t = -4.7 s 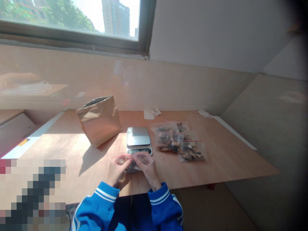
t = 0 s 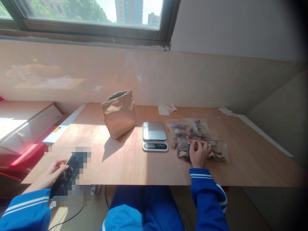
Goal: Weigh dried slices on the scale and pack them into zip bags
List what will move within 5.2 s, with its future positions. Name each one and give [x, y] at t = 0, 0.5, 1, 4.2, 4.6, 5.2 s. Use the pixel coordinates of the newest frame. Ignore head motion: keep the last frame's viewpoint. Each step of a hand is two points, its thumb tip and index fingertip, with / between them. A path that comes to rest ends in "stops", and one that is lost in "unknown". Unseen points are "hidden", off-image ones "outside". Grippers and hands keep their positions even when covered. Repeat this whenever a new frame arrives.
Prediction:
clear zip bag of dried slices: [187, 150] [186, 151] [141, 159] [126, 144] [125, 144] [137, 156]
right hand: [193, 142]/[192, 142] [195, 144]/[193, 144] [149, 139]/[148, 148] [129, 131]/[130, 133] [129, 129]/[129, 132] [135, 143]/[133, 149]

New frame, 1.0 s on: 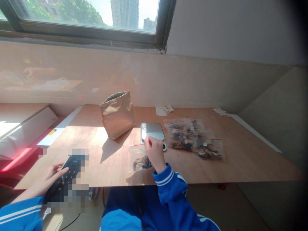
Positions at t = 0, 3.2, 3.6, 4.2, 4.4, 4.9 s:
clear zip bag of dried slices: [141, 159] [125, 145] [123, 145] [136, 156] [138, 158] [138, 159]
right hand: [148, 138]/[147, 147] [127, 131]/[128, 134] [128, 129]/[127, 133] [134, 143]/[132, 149] [134, 147]/[134, 149] [136, 148]/[139, 155]

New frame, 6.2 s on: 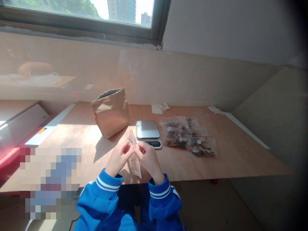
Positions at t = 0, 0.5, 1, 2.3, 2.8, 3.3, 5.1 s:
clear zip bag of dried slices: [134, 160] [134, 149] [133, 143] hidden [127, 141] [126, 141] hidden
handful of dried slices: hidden hidden hidden hidden [127, 142] [125, 139] [118, 90]
left hand: [134, 146]/[131, 153] [117, 141]/[123, 146] [124, 135]/[134, 135] unknown
right hand: [138, 147]/[142, 154] [150, 139]/[146, 148] [145, 137]/[149, 149] [127, 139]/[128, 133] [125, 146]/[125, 144] [124, 145]/[122, 134] [118, 95]/[117, 88]

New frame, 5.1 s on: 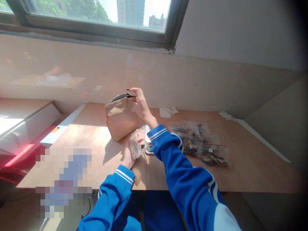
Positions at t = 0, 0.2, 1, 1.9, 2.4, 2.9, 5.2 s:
brown kraft paper pouch: [122, 118] [122, 118] [124, 120] [123, 121] [122, 122] [120, 123] [121, 127]
right hand: [131, 99]/[130, 91] [129, 98]/[128, 89] [131, 103]/[126, 97] [127, 104]/[124, 96] [127, 101]/[129, 94] [127, 104]/[126, 96] [134, 111]/[129, 107]

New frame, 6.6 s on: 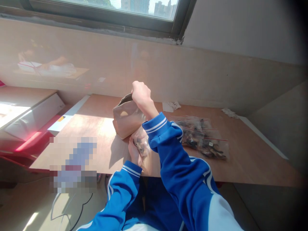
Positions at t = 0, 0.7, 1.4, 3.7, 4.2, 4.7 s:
handful of dried slices: hidden hidden hidden hidden [137, 145] [151, 126]
right hand: [137, 91]/[132, 93] [139, 93]/[133, 92] [135, 98]/[131, 98] [135, 151]/[133, 141] [133, 153]/[131, 144] [146, 129]/[149, 124]

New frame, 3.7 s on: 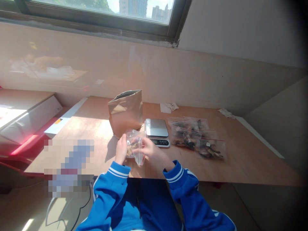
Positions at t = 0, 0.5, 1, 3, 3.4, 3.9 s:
clear zip bag of dried slices: hidden [136, 145] hidden [128, 145] stops
brown kraft paper pouch: [126, 114] [126, 114] [126, 114] [124, 118] stops
handful of dried slices: hidden [135, 147] [149, 127] [131, 99] [128, 99] [131, 101]
right hand: [132, 153]/[131, 143] [130, 155]/[129, 145] [144, 130]/[146, 126] [129, 102]/[126, 102] [125, 100]/[122, 100] [126, 98]/[128, 101]

